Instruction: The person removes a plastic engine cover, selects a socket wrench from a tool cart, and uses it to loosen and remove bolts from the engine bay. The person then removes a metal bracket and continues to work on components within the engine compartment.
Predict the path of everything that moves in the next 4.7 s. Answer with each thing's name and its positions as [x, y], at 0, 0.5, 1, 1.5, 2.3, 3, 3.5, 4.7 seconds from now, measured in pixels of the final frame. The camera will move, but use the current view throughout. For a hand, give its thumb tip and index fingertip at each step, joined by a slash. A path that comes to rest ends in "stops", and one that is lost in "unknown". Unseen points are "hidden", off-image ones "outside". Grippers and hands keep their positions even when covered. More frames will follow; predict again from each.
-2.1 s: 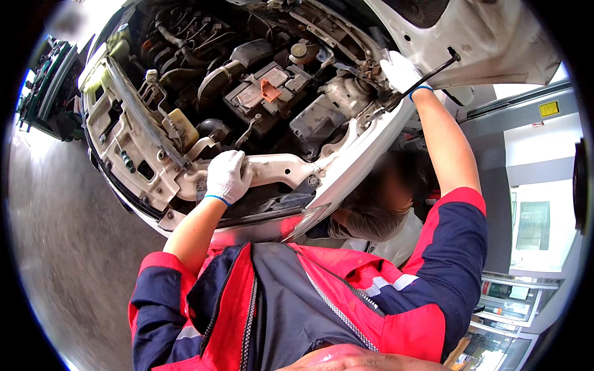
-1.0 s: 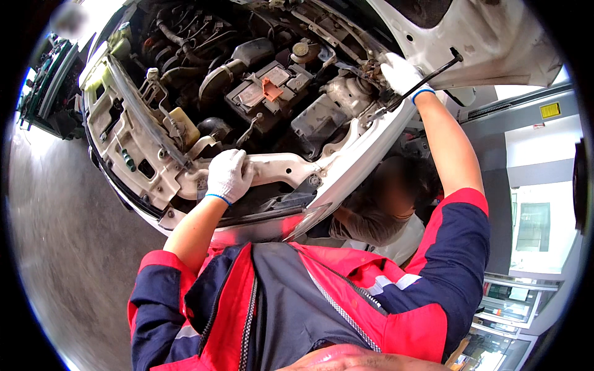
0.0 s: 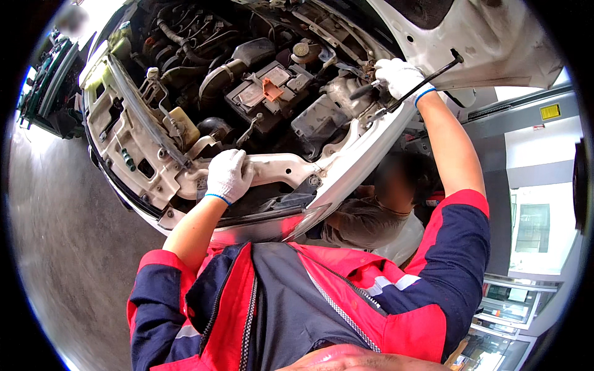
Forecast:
ratchet socket wrench with black handle: [370, 87] [369, 61] [374, 67] [369, 66] [363, 69] [342, 79] [338, 89] [121, 153]
left hand: [250, 164]/[244, 155] [320, 111]/[326, 89] [383, 65]/[375, 70] [370, 64]/[366, 62] [369, 74]/[361, 64] [342, 75]/[339, 82] [328, 84]/[328, 93] [109, 166]/[120, 172]
right hand: [388, 77]/[379, 75] [376, 67]/[375, 60] [374, 76]/[374, 74] [374, 77]/[373, 76] [368, 78]/[370, 74] [368, 80]/[368, 76] [390, 119]/[391, 117] outside

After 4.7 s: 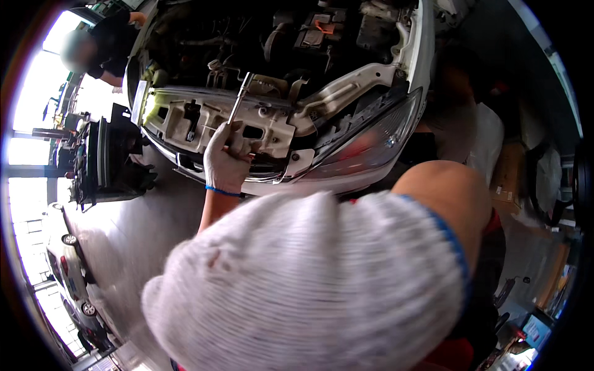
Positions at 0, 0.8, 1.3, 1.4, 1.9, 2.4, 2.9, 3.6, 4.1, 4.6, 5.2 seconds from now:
ratchet socket wrench with black handle: [236, 108] [225, 36] outside outside outside outside outside outside outside stops
left hand: [226, 125]/[240, 125] [211, 47]/[214, 49] outside outside outside outside outside outside outside outside outside
right hand: [315, 347]/[283, 339] [367, 27]/[370, 26] [371, 33]/[372, 30] [374, 34]/[374, 32] [374, 34]/[374, 30] [373, 33]/[374, 30] [370, 32]/[371, 29] [369, 33]/[371, 32] [374, 37]/[376, 36] stops

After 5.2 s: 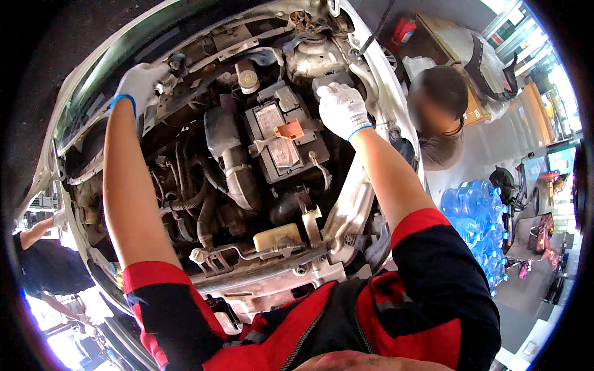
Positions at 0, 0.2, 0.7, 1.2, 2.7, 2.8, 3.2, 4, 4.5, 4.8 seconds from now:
ratchet socket wrench with black handle: [160, 85] [149, 119] [153, 81] [173, 92] [160, 66] [159, 69] [161, 68] [158, 70] [163, 69] [187, 81]
left hand: [161, 69]/[159, 77] [149, 80]/[150, 86] [155, 81]/[153, 74] [162, 53]/[166, 62] [173, 77]/[169, 75] stops
right hand: [324, 101]/[324, 97] [320, 102]/[321, 98] [322, 99]/[323, 95] [276, 78]/[282, 71] [152, 60]/[161, 53] [151, 72]/[162, 64] [155, 74]/[165, 65] [152, 77]/[164, 71] [156, 76]/[166, 67] [160, 83]/[179, 71]

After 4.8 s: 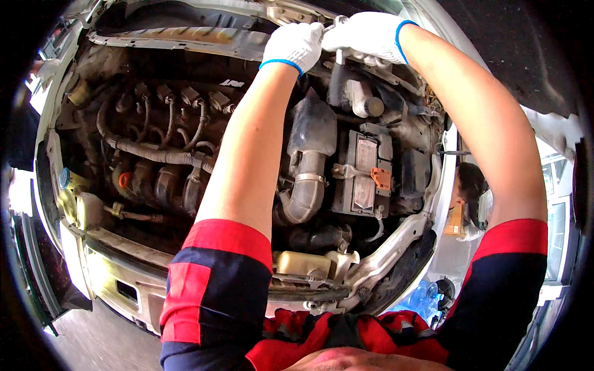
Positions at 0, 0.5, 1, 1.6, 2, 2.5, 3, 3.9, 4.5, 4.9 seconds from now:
ratchet socket wrench with black handle: [339, 59] [330, 26] [338, 52] [337, 25] [331, 24] [343, 55] [335, 25] [329, 19] [329, 25] [362, 55]
left hand: [323, 35]/[316, 33] outside [320, 28]/[316, 21] [328, 34]/[319, 30] [328, 34]/[316, 33] [325, 35]/[315, 31] [328, 33]/[318, 31] [329, 32]/[319, 29] [318, 35]/[313, 30] [320, 35]/[315, 30]
right hand: [331, 37]/[351, 47] [345, 14]/[353, 14] [328, 30]/[341, 36] [348, 14]/[353, 14] [344, 15]/[352, 16] [337, 35]/[345, 39] [344, 13]/[348, 14] [335, 29]/[353, 24] [338, 24]/[351, 22] [339, 29]/[340, 27]

